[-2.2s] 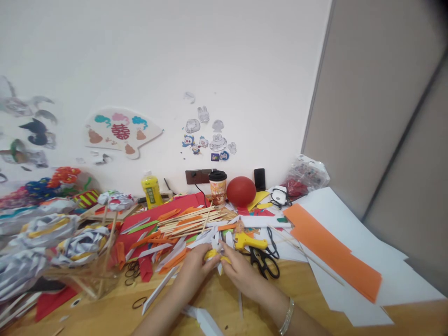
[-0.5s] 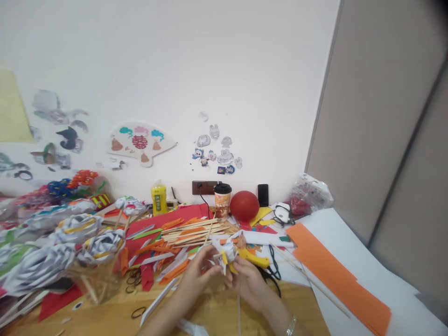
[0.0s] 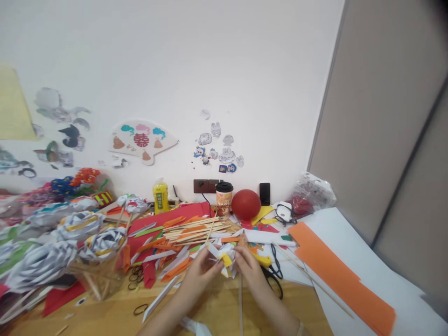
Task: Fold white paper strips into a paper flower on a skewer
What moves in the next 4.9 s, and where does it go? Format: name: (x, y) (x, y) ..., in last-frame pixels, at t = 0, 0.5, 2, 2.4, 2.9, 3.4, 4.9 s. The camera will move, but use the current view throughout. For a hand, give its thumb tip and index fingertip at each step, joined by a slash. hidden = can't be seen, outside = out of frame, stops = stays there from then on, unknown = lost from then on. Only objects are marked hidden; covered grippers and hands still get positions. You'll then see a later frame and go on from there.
white and yellow paper flower: (226, 257) (224, 263) (226, 271) (227, 274) (227, 275) (225, 278) (226, 279)
left hand: (223, 261)/(222, 248) (223, 260)/(223, 265) (223, 272)/(225, 268) (225, 268)/(225, 268) (224, 268)/(225, 268) (223, 269)/(222, 273) (225, 271)/(225, 273)
right hand: (234, 254)/(230, 252) (227, 265)/(227, 254) (232, 267)/(224, 266) (227, 269)/(226, 265) (226, 269)/(227, 266) (225, 271)/(229, 271) (227, 271)/(230, 268)

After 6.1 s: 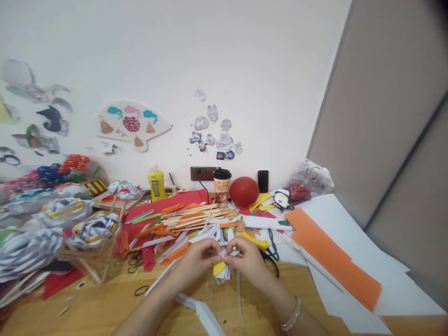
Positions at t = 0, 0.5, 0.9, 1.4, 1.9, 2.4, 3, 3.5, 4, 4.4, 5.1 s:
white and yellow paper flower: (222, 267) (222, 272) (221, 274) (221, 273) (216, 276) (215, 276) (215, 268) (212, 269) (211, 269) (212, 265) (213, 257)
left hand: (223, 258)/(220, 258) (222, 260)/(218, 260) (220, 260)/(218, 264) (217, 262)/(219, 262) (218, 253)/(222, 256) (222, 254)/(215, 258) (215, 246)/(211, 251) (216, 247)/(211, 251) (214, 245)/(209, 251) (214, 242)/(209, 249) (210, 237)/(207, 242)
right hand: (224, 258)/(227, 254) (225, 259)/(228, 257) (226, 261)/(225, 258) (226, 260)/(222, 257) (225, 264)/(218, 261) (224, 264)/(216, 262) (220, 256)/(210, 257) (215, 268)/(208, 254) (211, 275)/(207, 264) (214, 268)/(208, 261) (213, 264)/(211, 250)

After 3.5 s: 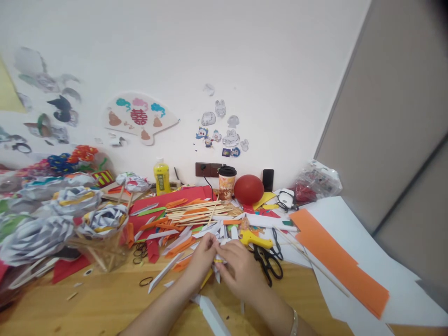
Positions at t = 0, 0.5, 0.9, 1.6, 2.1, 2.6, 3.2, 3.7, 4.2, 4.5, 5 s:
white and yellow paper flower: (217, 265) (216, 265) (216, 261) (218, 253) (220, 249) (225, 243) (229, 252) (229, 253) (227, 269) (226, 269) (224, 264)
left hand: (221, 243)/(216, 247) (219, 242)/(214, 247) (219, 239)/(214, 245) (215, 233)/(212, 238) (215, 234)/(212, 238) (221, 233)/(216, 234) (228, 246)/(229, 241) (226, 245)/(223, 246) (227, 253)/(222, 257) (225, 255)/(224, 256) (224, 242)/(226, 247)
right hand: (220, 264)/(213, 250) (216, 270)/(212, 260) (219, 264)/(213, 257) (218, 260)/(216, 246) (221, 256)/(219, 240) (223, 255)/(227, 233) (231, 244)/(229, 242) (232, 245)/(232, 246) (228, 255)/(231, 252) (229, 258)/(230, 252) (231, 255)/(228, 255)

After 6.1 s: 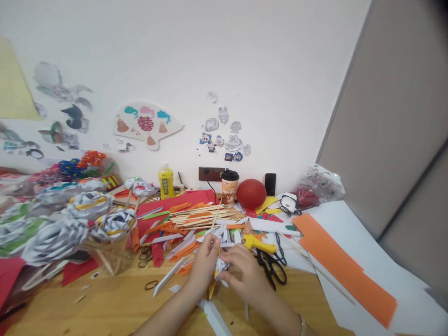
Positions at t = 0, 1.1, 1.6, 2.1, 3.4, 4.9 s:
white and yellow paper flower: (221, 267) (223, 258) (230, 252) (231, 258) (235, 265) (231, 273)
left hand: (220, 238)/(218, 247) (220, 236)/(218, 245) (230, 246)/(226, 246) (230, 251)/(233, 247) (234, 257)/(237, 258) (233, 257)/(234, 255)
right hand: (216, 278)/(217, 260) (225, 261)/(226, 248) (235, 247)/(234, 242) (235, 249)/(232, 250) (235, 255)/(233, 252) (234, 255)/(233, 251)

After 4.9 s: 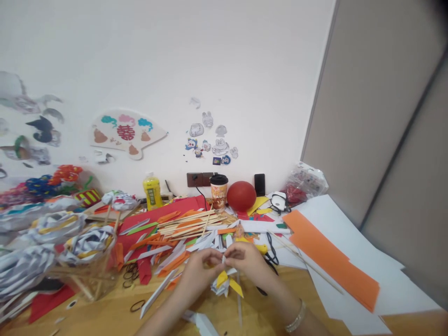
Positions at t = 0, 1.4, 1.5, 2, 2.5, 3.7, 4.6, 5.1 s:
white and yellow paper flower: (223, 281) (221, 260) (220, 260) (223, 266) (222, 269) (224, 286) stops
left hand: (224, 264)/(225, 262) (214, 253)/(216, 252) (213, 253)/(215, 253) (222, 257)/(217, 259) (223, 261)/(221, 261) (229, 271)/(222, 272) (220, 275)/(217, 276) (221, 271)/(220, 269)
right hand: (225, 262)/(224, 258) (224, 265)/(216, 246) (225, 265)/(216, 246) (227, 258)/(226, 259) (227, 258)/(225, 259) (226, 272)/(230, 268) (226, 277)/(225, 270) (226, 270)/(223, 272)

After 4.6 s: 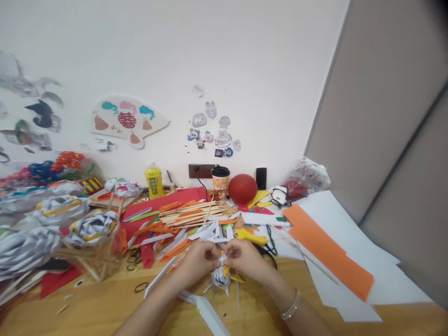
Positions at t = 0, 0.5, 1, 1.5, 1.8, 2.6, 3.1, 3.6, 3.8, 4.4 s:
white and yellow paper flower: (221, 273) (220, 273) (221, 266) (220, 263) (215, 258) (212, 254) (215, 247) (217, 243) (221, 238) (229, 248)
left hand: (220, 263)/(217, 264) (221, 258)/(220, 257) (224, 249)/(218, 256) (220, 247)/(215, 254) (214, 243)/(212, 250) (212, 240)/(209, 247) (214, 236)/(212, 243) (215, 234)/(214, 239) (211, 232)/(210, 233) (223, 247)/(221, 238)
right hand: (226, 264)/(225, 258) (226, 258)/(223, 259) (224, 255)/(221, 253) (223, 251)/(216, 256) (218, 253)/(212, 256) (217, 263)/(208, 251) (223, 254)/(215, 233) (216, 259)/(222, 227) (224, 258)/(227, 224) (233, 238)/(232, 232)

